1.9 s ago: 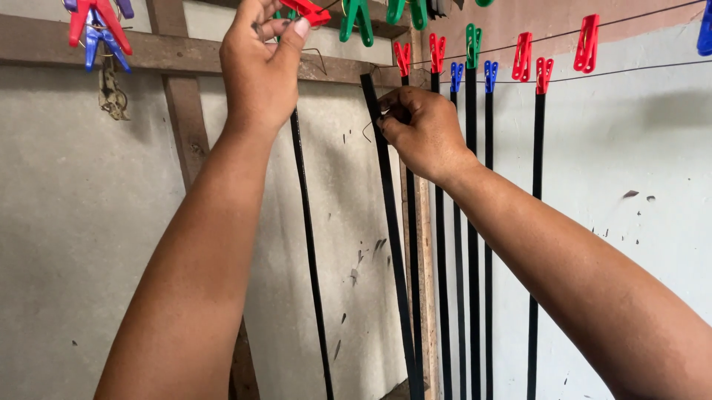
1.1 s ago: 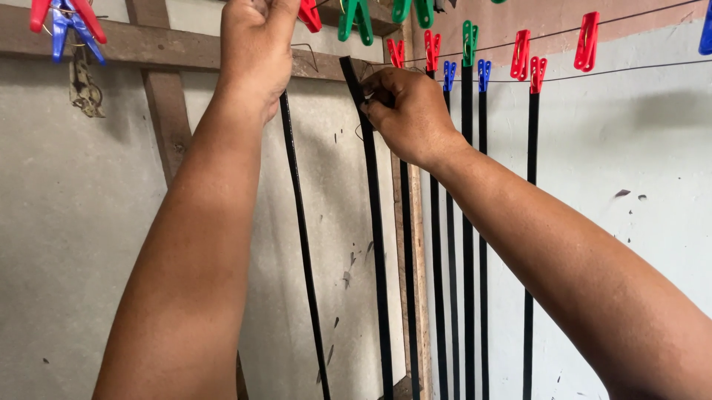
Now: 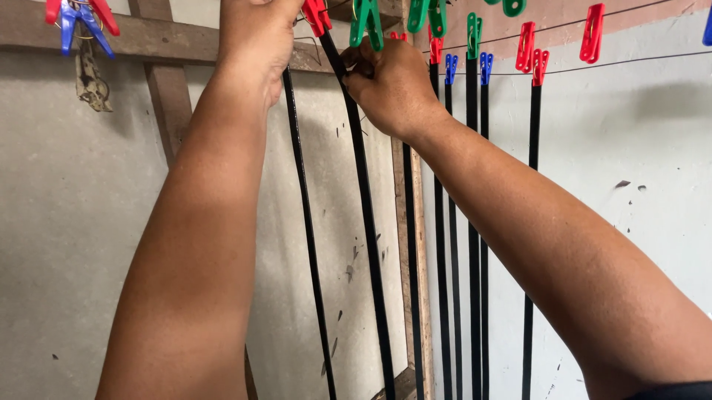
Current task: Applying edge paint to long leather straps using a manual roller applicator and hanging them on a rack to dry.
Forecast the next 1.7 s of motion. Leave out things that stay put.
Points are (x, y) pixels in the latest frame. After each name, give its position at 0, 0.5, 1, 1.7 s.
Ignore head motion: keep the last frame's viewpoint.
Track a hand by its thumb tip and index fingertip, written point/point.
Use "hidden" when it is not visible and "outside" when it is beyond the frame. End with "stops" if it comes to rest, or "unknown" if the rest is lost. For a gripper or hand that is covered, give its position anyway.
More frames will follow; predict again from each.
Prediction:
black leather strap: (368, 222) (360, 221) (363, 221) (354, 228)
red clothespin: (316, 17) (319, 16) (321, 15) (310, 0)
left hand: outside/(266, 9) outside/(281, 11) outside/(253, 7) (208, 14)/(267, 13)
right hand: (354, 76)/(341, 69) (347, 76)/(337, 68) (347, 73)/(331, 36) (343, 78)/(329, 35)

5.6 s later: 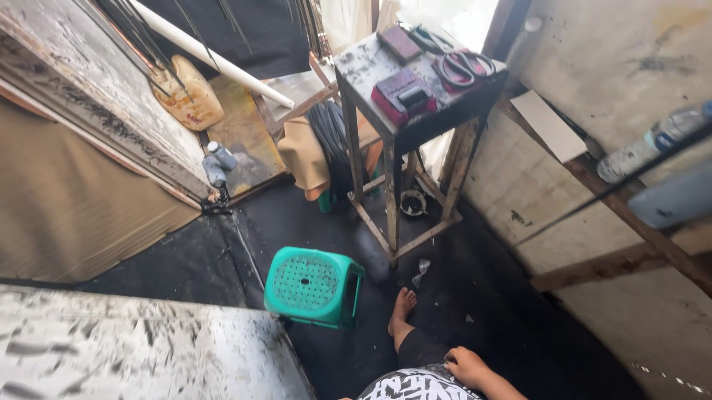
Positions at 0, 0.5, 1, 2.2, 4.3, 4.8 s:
right hand: (444, 363)/(444, 363) (447, 316)/(446, 311) unknown

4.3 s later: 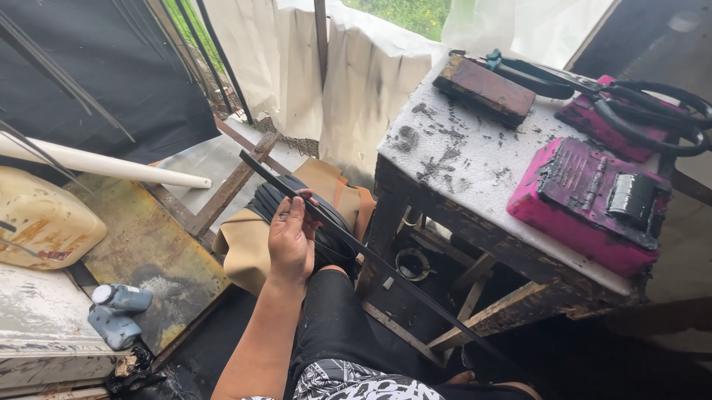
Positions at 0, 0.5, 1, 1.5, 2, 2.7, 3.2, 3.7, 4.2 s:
black leather strap: (378, 262) (394, 250) (408, 319) (506, 358) (558, 344) (569, 333) (548, 319) (419, 156) (407, 102)
left hand: (295, 200)/(309, 192) (305, 207)/(321, 201) (245, 221)/(226, 220) (495, 361)/(501, 347) (444, 298)/(458, 285) (424, 282)/(435, 263) (389, 255)/(408, 245) (324, 146)/(334, 138) (333, 86)/(333, 82)

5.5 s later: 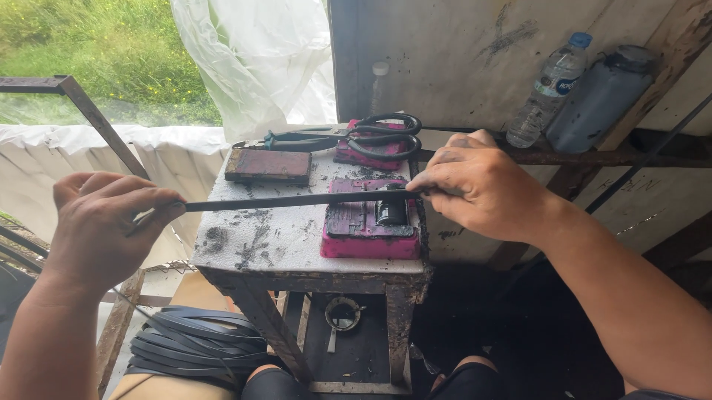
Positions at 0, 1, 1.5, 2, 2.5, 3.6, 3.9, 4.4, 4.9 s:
black leather strap: (228, 204) (328, 192) (379, 191) (278, 181) (192, 199) (381, 195) (408, 195) (417, 204) (451, 226)
left hand: (178, 209)/(177, 206) (296, 184)/(289, 198) (356, 184)/(350, 196) (218, 173)/(218, 178) (117, 193)/(111, 188) (354, 190)/(347, 197) (384, 193)/(381, 192) (403, 203)/(404, 194) (439, 225)/(441, 215)
right hand: (431, 196)/(413, 193) (552, 199)/(545, 189) (616, 200)/(609, 196) (487, 197)/(474, 189) (382, 196)/(367, 192) (616, 203)/(607, 198) (635, 204)/(629, 200) (604, 234)/(578, 237) (497, 229)/(459, 219)

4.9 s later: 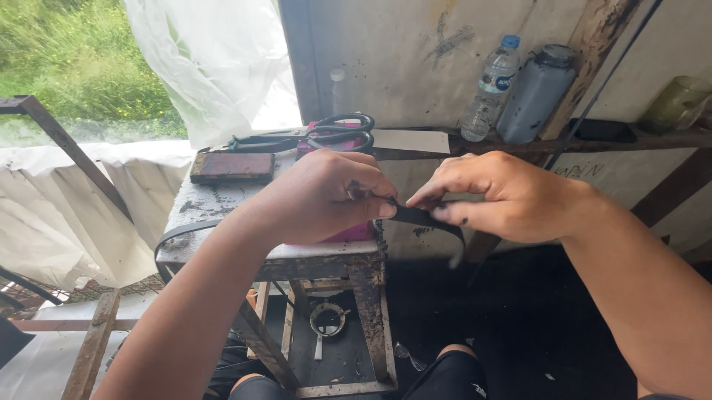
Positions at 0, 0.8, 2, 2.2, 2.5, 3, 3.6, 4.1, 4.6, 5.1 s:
black leather strap: (403, 212) (257, 201) (373, 194) (376, 191) (387, 184) (345, 184) (279, 191) (328, 191) (395, 188) (400, 187)
left hand: (390, 211)/(393, 203) (222, 206)/(222, 207) (345, 194)/(340, 195) (349, 187)/(347, 185) (362, 180)/(356, 184) (319, 192)/(326, 176) (219, 196)/(220, 193) (274, 197)/(267, 205) (340, 188)/(335, 192) (349, 181)/(349, 171)
right hand: (442, 212)/(410, 205) (383, 190)/(358, 186) (497, 194)/(477, 187) (500, 186)/(473, 185) (486, 167)/(457, 182) (418, 176)/(389, 175) (386, 184)/(360, 183) (440, 181)/(414, 183) (507, 188)/(483, 183) (508, 189)/(484, 192)

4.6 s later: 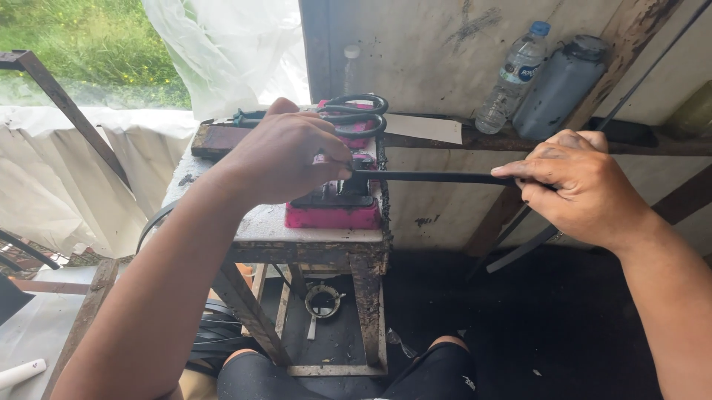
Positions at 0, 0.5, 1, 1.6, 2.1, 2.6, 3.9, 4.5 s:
black leather strap: (406, 176) (411, 175) (421, 176) (355, 171) (312, 167) (366, 170) (457, 182) (452, 179)
left hand: (350, 172)/(344, 175) (360, 164)/(360, 154) (383, 164)/(387, 161) (282, 177)/(289, 165) (230, 164)/(232, 168) (288, 173)/(281, 181) (364, 157)/(367, 153) (370, 164)/(379, 157)
right hand: (524, 184)/(499, 177) (524, 186)/(498, 186) (480, 161)/(447, 172) (431, 165)/(409, 166) (407, 172)/(381, 165) (458, 174)/(433, 168) (503, 179)/(475, 192) (453, 167)/(428, 170)

